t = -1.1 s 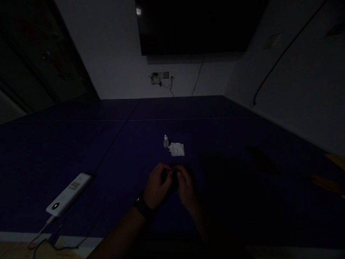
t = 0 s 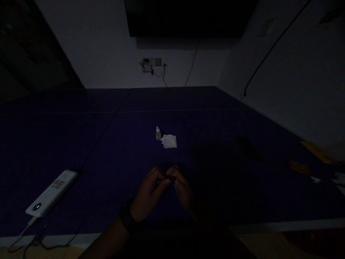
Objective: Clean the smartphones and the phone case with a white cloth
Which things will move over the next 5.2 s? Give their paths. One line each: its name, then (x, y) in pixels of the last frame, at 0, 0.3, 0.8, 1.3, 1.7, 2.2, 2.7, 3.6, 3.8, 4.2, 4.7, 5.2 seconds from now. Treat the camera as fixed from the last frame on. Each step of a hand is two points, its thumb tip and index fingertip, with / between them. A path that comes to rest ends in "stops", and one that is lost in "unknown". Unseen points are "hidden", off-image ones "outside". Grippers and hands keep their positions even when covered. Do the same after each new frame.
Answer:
patterned phone case with pale lining: (168, 181) (168, 182) (169, 184) (168, 184) (167, 184) (166, 185) (166, 183) (147, 176) (148, 175) stops
blue smartphone: (169, 182) (170, 183) (171, 185) (170, 186) (169, 185) (167, 188) (169, 186) (177, 172) (176, 170) (175, 171) stops
left hand: (169, 179)/(166, 187) (170, 181)/(164, 189) (170, 179)/(163, 187) (166, 170)/(163, 179) (164, 171)/(162, 178) (164, 172)/(163, 181) (168, 170)/(168, 176) (154, 157)/(146, 160) (156, 156)/(145, 157) (156, 158)/(148, 154) (139, 150)/(135, 152) (136, 156)/(134, 153)
right hand: (177, 178)/(167, 182) (178, 181)/(168, 184) (176, 179)/(173, 179) (161, 189)/(171, 173) (162, 184)/(167, 175) (159, 187)/(163, 178) (161, 190)/(170, 180) (177, 154)/(175, 154) (176, 154)/(174, 153) (175, 155)/(172, 157) (175, 156)/(172, 157) (173, 158)/(172, 158)

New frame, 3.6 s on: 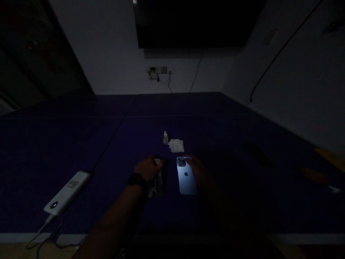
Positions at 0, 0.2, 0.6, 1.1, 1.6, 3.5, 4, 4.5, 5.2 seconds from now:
white dropper cap: (165, 133) (165, 133) (165, 133) (165, 133) (165, 133) (164, 130) (173, 123) (174, 128) (176, 133)
left hand: (163, 160)/(154, 164) (164, 160)/(154, 160) (165, 162)/(156, 157) (148, 154)/(144, 155) (144, 159)/(142, 157) (164, 128)/(162, 125) (172, 120)/(171, 120) unknown
right hand: (186, 158)/(183, 159) (184, 158)/(182, 157) (182, 160)/(179, 161) (183, 161)/(180, 162) (181, 163)/(179, 163) (177, 138)/(177, 136) (178, 135)/(176, 135) (178, 136)/(176, 136) (180, 140)/(177, 137)

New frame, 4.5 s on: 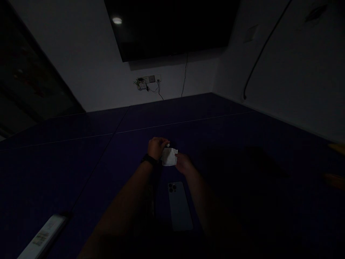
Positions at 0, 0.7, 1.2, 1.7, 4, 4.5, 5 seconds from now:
patterned phone case with pale lining: (149, 207) (149, 207) (149, 207) hidden (145, 207) (146, 198) (146, 206)
white cloth: (170, 157) (170, 157) (170, 157) (171, 157) (172, 156) (177, 164) (185, 175)
white dropper cap: (163, 144) (167, 149) (166, 143) (171, 146) (153, 152) stops

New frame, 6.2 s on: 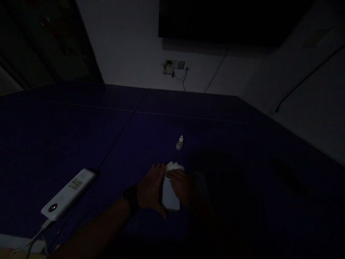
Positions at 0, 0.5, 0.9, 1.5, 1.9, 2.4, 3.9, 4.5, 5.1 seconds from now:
white cloth: (174, 168) (173, 170) (174, 170) (174, 170) (173, 171) (174, 171) (169, 184) (169, 177) (171, 184)
right hand: (173, 179)/(164, 176) (171, 186)/(162, 182) (171, 183)/(163, 182) (171, 181)/(164, 178) (170, 182)/(162, 178) (171, 182)/(164, 180) (167, 191)/(163, 191) (166, 188)/(163, 188) (167, 190)/(163, 192)

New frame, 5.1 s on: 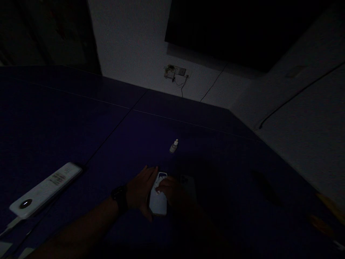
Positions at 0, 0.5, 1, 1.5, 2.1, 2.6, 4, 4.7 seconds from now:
white cloth: (161, 186) (161, 183) (164, 184) (166, 183) (165, 179) (163, 180) (159, 187) (161, 186)
right hand: (156, 192)/(153, 193) (163, 190)/(157, 189) (162, 195)/(157, 194) (164, 192)/(160, 194) (162, 189)/(158, 190) (162, 191)/(157, 193) (155, 202)/(152, 200) (157, 200)/(153, 198)

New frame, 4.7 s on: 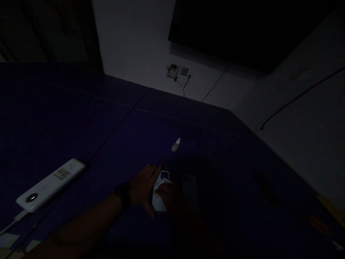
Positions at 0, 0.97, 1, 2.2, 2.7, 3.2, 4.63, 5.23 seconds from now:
white cloth: (163, 184) (163, 183) (163, 182) (167, 180) (169, 180) (171, 180) hidden hidden
left hand: (156, 221)/(163, 168) (148, 207)/(151, 170) (147, 205)/(151, 171) (153, 204)/(149, 179) stops
right hand: (159, 199)/(155, 196) (163, 192)/(156, 192) (163, 192)/(156, 192) (166, 187)/(159, 184) (162, 190)/(156, 186) (173, 189)/(165, 184) unknown

